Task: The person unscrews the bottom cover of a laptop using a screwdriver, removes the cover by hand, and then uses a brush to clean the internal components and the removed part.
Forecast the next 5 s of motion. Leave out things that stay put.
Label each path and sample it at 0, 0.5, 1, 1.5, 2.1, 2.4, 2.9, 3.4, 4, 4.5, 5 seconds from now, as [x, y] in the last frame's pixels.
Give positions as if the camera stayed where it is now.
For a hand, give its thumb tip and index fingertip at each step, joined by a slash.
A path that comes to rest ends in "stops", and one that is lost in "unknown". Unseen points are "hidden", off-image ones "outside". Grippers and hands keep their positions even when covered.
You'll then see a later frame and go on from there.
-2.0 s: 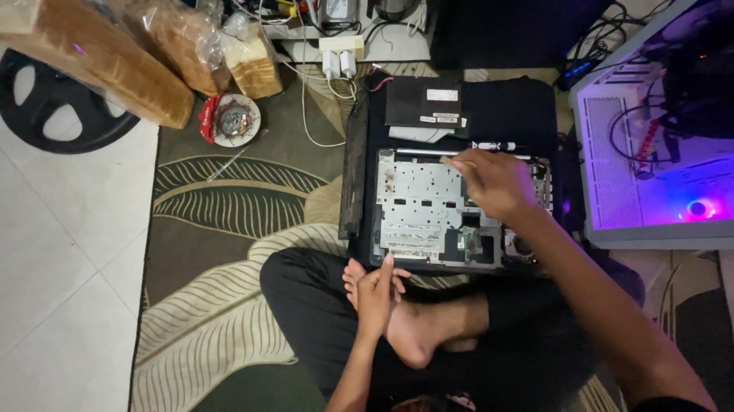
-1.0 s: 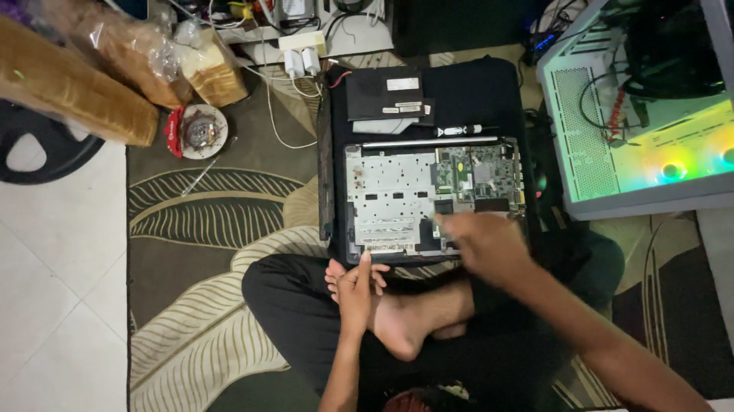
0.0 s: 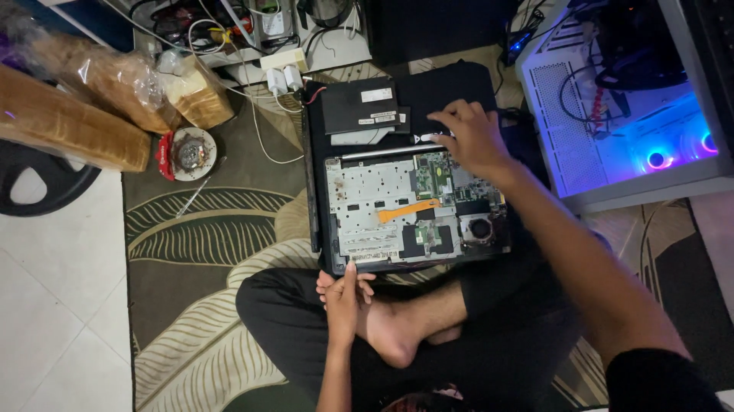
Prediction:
black and white screwdriver: [431, 137] [461, 100] [481, 124] [479, 124] [463, 139] [465, 135] [465, 143] [466, 138] [473, 133] [472, 136] [484, 123]
left hand: [351, 264]/[374, 290] [347, 266]/[376, 283] [429, 196]/[424, 177] [425, 191]/[427, 181] [425, 194]/[428, 183] [425, 193]/[427, 184] [424, 195]/[427, 185] [425, 194]/[427, 183] [424, 194]/[425, 183] [425, 196]/[428, 184] [432, 177]/[426, 166]
right hand: [435, 140]/[430, 122] [454, 111]/[471, 73] [472, 131]/[505, 101] [468, 132]/[504, 101] [455, 146]/[476, 118] [456, 147]/[479, 117] [451, 151]/[476, 121] [454, 148]/[481, 116] [457, 143]/[487, 112] [457, 147]/[489, 115] [462, 140]/[509, 104]

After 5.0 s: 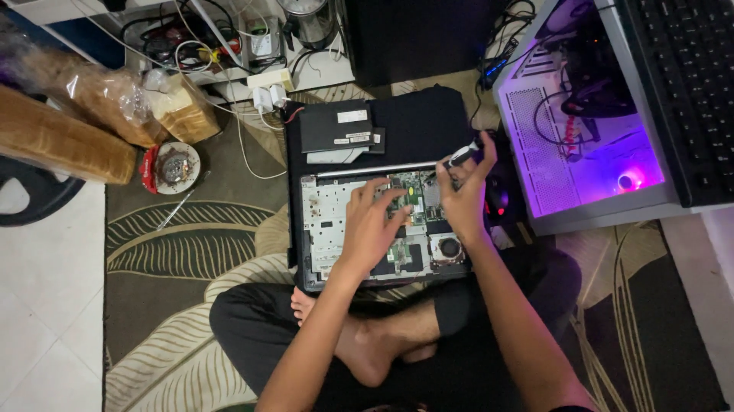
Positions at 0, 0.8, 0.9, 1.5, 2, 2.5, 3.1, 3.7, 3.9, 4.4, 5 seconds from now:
black and white screwdriver: [461, 156] [468, 150] [466, 149] [470, 147] [482, 204] [479, 202] [474, 204] [470, 203] [475, 202] [477, 202] [481, 206]
left hand: [410, 207]/[405, 195] [412, 160]/[413, 160] [408, 144]/[407, 143] [421, 197]/[424, 183] [439, 217]/[440, 195] stops
right hand: [441, 170]/[485, 137] [445, 159]/[493, 130] [445, 159]/[489, 131] [448, 158]/[501, 129] [460, 205]/[504, 182] [458, 208]/[488, 187] [456, 213]/[486, 191] [457, 212]/[490, 191] [455, 211]/[491, 188] [458, 209]/[491, 189] [466, 212]/[507, 195]

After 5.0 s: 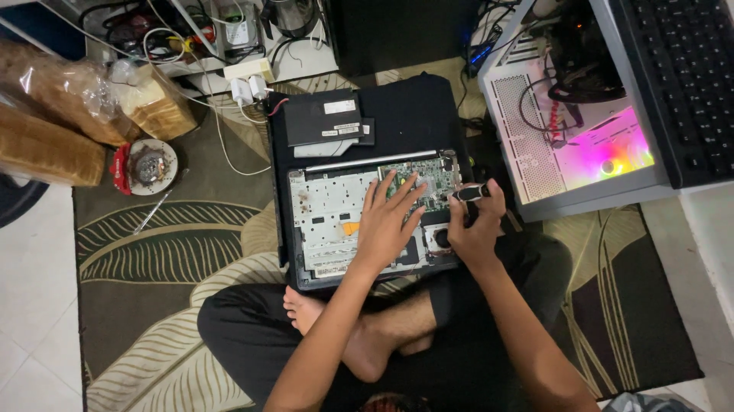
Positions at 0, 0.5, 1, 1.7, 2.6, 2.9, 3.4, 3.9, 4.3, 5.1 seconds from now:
black and white screwdriver: [468, 193] [461, 192] [462, 192] [464, 201] [467, 203] [466, 200] [462, 199] [463, 202] [488, 204] [378, 217]
small silver heatsink plate: [427, 187] [427, 187] [427, 187] [427, 187] [427, 187] [427, 187] [427, 187] [414, 190] [406, 189] [335, 331]
left hand: [425, 206]/[426, 186] [426, 207]/[427, 188] [425, 207]/[425, 189] [430, 212]/[429, 198] [417, 205]/[416, 202] [411, 160]/[410, 159] [410, 137]/[410, 127] [412, 204]/[413, 181] [410, 202]/[408, 190] [346, 327]/[348, 306]
right hand: [453, 200]/[494, 181] [445, 197]/[482, 175] [450, 201]/[486, 177] [450, 207]/[492, 186] [451, 205]/[495, 189] [450, 203]/[494, 188] [451, 208]/[491, 191] [457, 213]/[499, 202] [469, 205]/[505, 184] [375, 224]/[377, 211]

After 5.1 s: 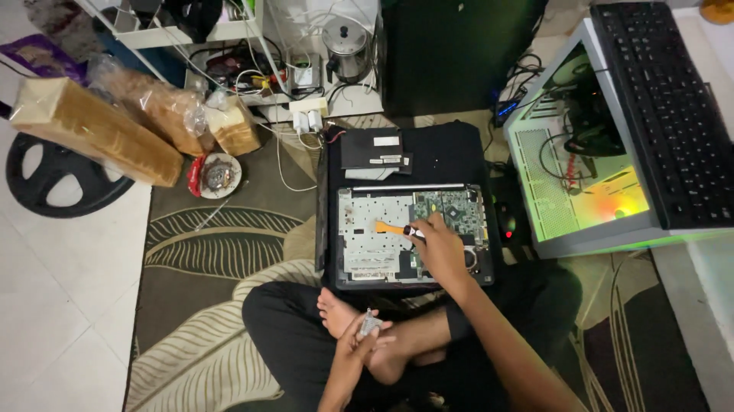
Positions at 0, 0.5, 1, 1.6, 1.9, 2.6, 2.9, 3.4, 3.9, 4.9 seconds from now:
small orange-handled brush: [400, 230] [428, 276] [432, 305] [440, 276] [446, 278] [455, 270] [442, 280] [422, 288] [441, 264] [420, 281]
black and white screwdriver: [414, 231] [470, 289] [454, 314] [456, 297] [462, 290] [473, 281] [476, 278] [442, 285] [468, 270] [435, 286]
small silver heatsink plate: [369, 325] [389, 288] [410, 290] [418, 262] [416, 266] [411, 266] [404, 274] [400, 272] stops
left hand: [377, 326]/[379, 309] [372, 286]/[387, 273] [402, 284]/[414, 270] [405, 264]/[417, 244] [403, 267]/[417, 247] [397, 268]/[407, 248] [387, 256]/[421, 255] [377, 256]/[420, 248] [378, 256]/[415, 248] [360, 262]/[407, 247]
right hand: [410, 237]/[414, 226] [440, 288]/[444, 291] [436, 316]/[446, 315] [435, 290]/[441, 286] [441, 290]/[448, 285] [453, 276]/[459, 278] [452, 278]/[454, 284] [423, 291]/[435, 292] [438, 268]/[444, 272] [418, 281]/[425, 282]

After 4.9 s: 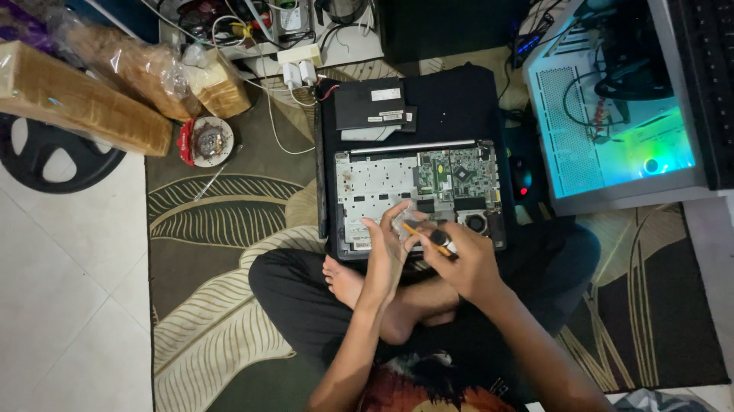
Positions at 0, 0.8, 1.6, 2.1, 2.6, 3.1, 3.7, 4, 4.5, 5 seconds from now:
small orange-handled brush: [425, 238] [434, 252] [487, 256] [529, 169] [486, 122] [480, 127] stops
black and white screwdriver: [443, 240] [455, 249] [516, 266] [540, 172] [518, 122] [534, 154] [545, 207] [536, 210] [526, 211] [520, 218]
small silver heatsink plate: [404, 223] [399, 222] [429, 81] [437, 84] [436, 94] stops
left hand: [361, 219]/[412, 200] [364, 217]/[401, 202] [413, 84]/[428, 72] [434, 97]/[437, 87] [363, 225]/[367, 219] [368, 223]/[371, 217] stops
right hand: [424, 236]/[432, 237] [430, 252]/[444, 244] [493, 262]/[486, 272] [539, 166]/[529, 185] [487, 112]/[500, 123] [522, 150]/[520, 158] [530, 213]/[580, 190] [521, 214]/[562, 196] [508, 215]/[545, 202] [505, 217]/[542, 206]

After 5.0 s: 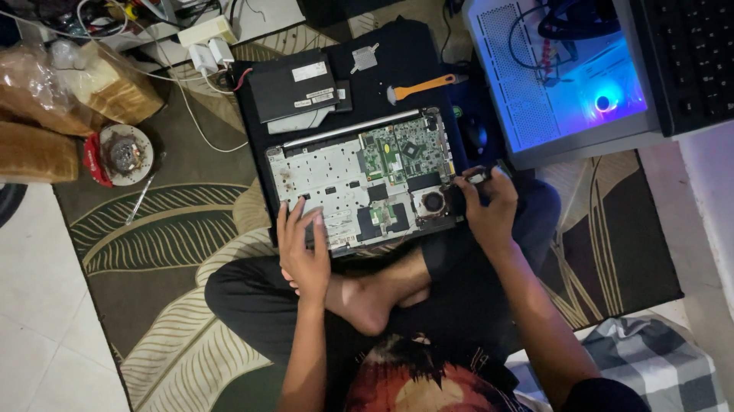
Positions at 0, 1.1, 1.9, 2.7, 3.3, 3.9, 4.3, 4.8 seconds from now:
black and white screwdriver: [477, 179] [475, 186] [479, 178] [479, 180] [492, 178] [467, 227] [471, 224] [500, 226]
left hand: [317, 216]/[320, 208] [316, 216]/[318, 210] [315, 217]/[319, 210] [315, 216]/[318, 210] [317, 220]/[319, 213] [378, 246]/[380, 233] [403, 238]/[409, 235] [374, 83]/[378, 91]
right hand: [463, 179]/[497, 164] [455, 190]/[488, 178] [462, 187]/[501, 169] [457, 185]/[505, 164] [469, 187]/[511, 176] [436, 238]/[506, 207] [442, 233]/[520, 205] [476, 236]/[530, 216]

